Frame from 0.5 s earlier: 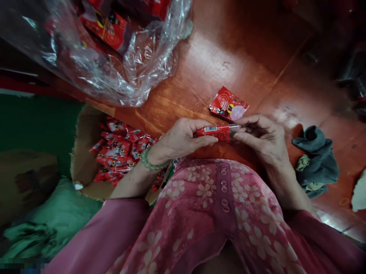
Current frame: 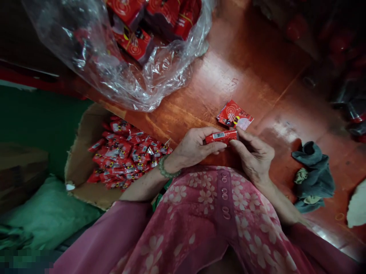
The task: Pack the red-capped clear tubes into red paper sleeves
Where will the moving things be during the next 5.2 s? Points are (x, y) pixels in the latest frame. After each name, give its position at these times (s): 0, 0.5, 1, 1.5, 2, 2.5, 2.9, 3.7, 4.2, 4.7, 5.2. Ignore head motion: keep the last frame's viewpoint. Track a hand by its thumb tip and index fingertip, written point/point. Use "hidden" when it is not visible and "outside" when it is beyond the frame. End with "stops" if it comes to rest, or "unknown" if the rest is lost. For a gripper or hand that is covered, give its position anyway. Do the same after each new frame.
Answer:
stack of red printed sleeves: (235, 116) (230, 116) (231, 108) (240, 114) (243, 114) stops
red-capped clear tube: hidden (303, 32) (303, 32) (303, 32) (275, 74) (261, 100) (282, 108) (257, 133) (257, 130) (257, 124) (247, 122)
red printed sleeve: hidden hidden hidden hidden hidden (240, 120) (237, 120) (238, 132) (233, 132) (231, 116) (228, 103)
right hand: (230, 141)/(232, 129) (234, 132)/(235, 119) (234, 131)/(229, 125) (282, 57)/(284, 44) (264, 76)/(274, 61) (267, 101)/(259, 89) (271, 121)/(267, 102) (254, 139)/(240, 131) (252, 137)/(237, 129) (250, 130)/(242, 119) (248, 128)/(246, 108)

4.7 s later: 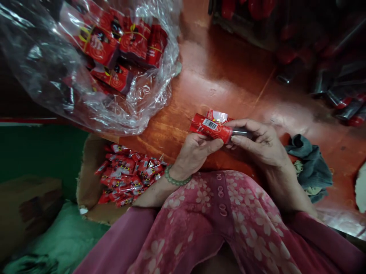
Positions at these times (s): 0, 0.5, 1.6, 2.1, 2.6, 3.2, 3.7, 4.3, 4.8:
stack of red printed sleeves: (218, 116) (218, 116) (218, 116) (214, 126) (198, 122) (198, 127) (220, 124) stops
red-capped clear tube: (233, 133) (225, 132) (226, 133) hidden hidden hidden hidden hidden hidden
red printed sleeve: (211, 128) (205, 117) (217, 129) (156, 165) hidden hidden hidden hidden hidden
red-capped clear tube: hidden hidden hidden hidden hidden (286, 72) (286, 72) (286, 72) (286, 84)
red printed sleeve: hidden hidden hidden hidden hidden (193, 135) (226, 143) (232, 139) (234, 138)
left hand: (226, 140)/(224, 141) (220, 126)/(221, 130) (232, 136)/(230, 144) (171, 170)/(173, 160) (127, 170)/(121, 163) (193, 130)/(193, 137) (225, 148)/(226, 140) (238, 143)/(227, 143) (234, 144)/(227, 141)
right hand: (230, 139)/(223, 127) (227, 137)/(225, 117) (224, 146)/(227, 130) (212, 150)/(211, 131) (191, 118)/(198, 116) (199, 135)/(203, 127) (225, 140)/(222, 146) (281, 78)/(295, 70) (283, 85)/(295, 78)

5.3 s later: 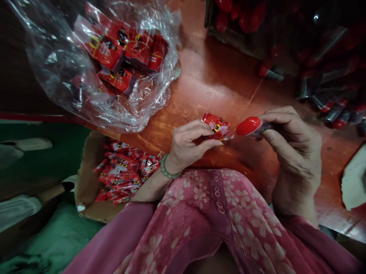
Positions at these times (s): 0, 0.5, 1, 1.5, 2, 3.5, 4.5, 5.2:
red-capped clear tube: (254, 127) (241, 140) (236, 147) (235, 147) (232, 150) (226, 158) (224, 163) (223, 151)
red printed sleeve: (220, 137) (223, 142) (218, 150) (220, 149) (217, 157) (216, 166) (219, 168) (221, 157)
left hand: (225, 144)/(215, 138) (227, 148)/(219, 144) (226, 154)/(229, 151) (230, 157)/(230, 156) (234, 154)/(227, 161) (231, 160)/(225, 167) (230, 158)/(229, 169) (227, 161)/(226, 162)
right hand: (260, 134)/(253, 121) (249, 144)/(234, 135) (241, 148)/(227, 146) (238, 148)/(227, 146) (234, 147)/(226, 148) (227, 157)/(227, 153) (225, 152)/(225, 152) (224, 146)/(226, 145)

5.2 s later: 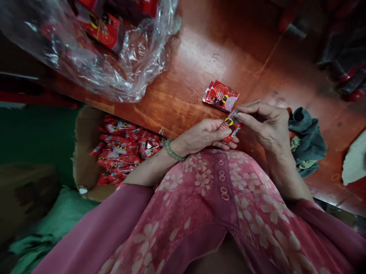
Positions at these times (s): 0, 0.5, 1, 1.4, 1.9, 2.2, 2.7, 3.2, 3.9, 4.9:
red-capped clear tube: (232, 122) (217, 125) hidden hidden hidden hidden hidden hidden hidden hidden
red printed sleeve: (230, 129) (215, 133) hidden hidden hidden hidden hidden hidden hidden hidden
red-capped clear tube: (292, 27) (292, 27) (292, 27) (292, 27) (292, 27) (292, 27) (311, 6) (260, 106) (242, 121) (237, 117)
red printed sleeve: hidden hidden hidden hidden hidden hidden (223, 95) (231, 107) (230, 122) (224, 120)
left hand: (238, 130)/(234, 135) (224, 138)/(222, 140) (126, 165)/(122, 152) (217, 116)/(223, 100) (223, 106)/(229, 107) (228, 106)/(230, 105) (227, 99)/(227, 103) (235, 114)/(231, 112) (236, 124)/(232, 121) (236, 124)/(236, 115)
right hand: (234, 114)/(235, 115) (222, 118)/(216, 124) (227, 117)/(225, 98) (225, 111)/(219, 105) (251, 85)/(243, 87) (281, 38)/(289, 19) (312, 9)/(295, 31) (277, 104)/(253, 106) (246, 121)/(234, 122) (242, 114)/(231, 121)

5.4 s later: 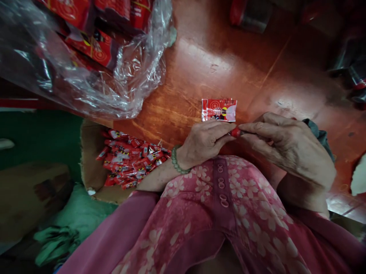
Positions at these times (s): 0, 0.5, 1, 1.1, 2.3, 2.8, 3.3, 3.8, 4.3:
red-capped clear tube: (239, 132) (239, 132) (237, 127) (240, 127) (233, 132) (238, 133) (234, 124) (222, 120) (216, 120)
red printed sleeve: (228, 135) (229, 134) (214, 128) (217, 128) (209, 131) (215, 129) (206, 109) (191, 94) (187, 92)
left hand: (235, 138)/(240, 130) (237, 136)/(239, 128) (227, 137)/(216, 84) (220, 139)/(216, 94) (219, 126)/(221, 127) (215, 124)/(220, 126) (224, 119)/(224, 127) (217, 107)/(222, 114) (211, 107)/(221, 107)
right hand: (244, 137)/(236, 138) (240, 135)/(234, 137) (243, 124)/(230, 123) (244, 120)/(231, 123) (225, 138)/(216, 124) (233, 134)/(225, 123) (223, 126)/(218, 111) (221, 131)/(220, 119) (214, 129)/(214, 118)

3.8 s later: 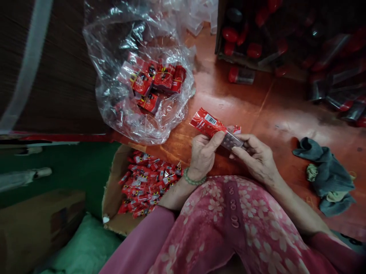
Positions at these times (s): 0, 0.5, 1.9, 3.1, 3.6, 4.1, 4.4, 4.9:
red-capped clear tube: (231, 141) (226, 141) (246, 148) (253, 143) (249, 141) hidden hidden hidden
red printed sleeve: (208, 124) (206, 123) (234, 133) (242, 135) (239, 134) (237, 133) (240, 133) (241, 138)
left hand: (226, 131)/(230, 136) (222, 131)/(229, 131) (251, 142)/(250, 137) (260, 140)/(258, 135) (254, 136)/(254, 138) (249, 136)/(251, 134) (254, 139)/(256, 135) (256, 146)/(257, 137)
right hand: (231, 149)/(229, 140) (225, 148)/(224, 140) (243, 152)/(243, 146) (248, 151)/(254, 140) (242, 150)/(254, 147) (247, 147)/(249, 140) (250, 145)/(249, 140) (250, 152)/(252, 149)

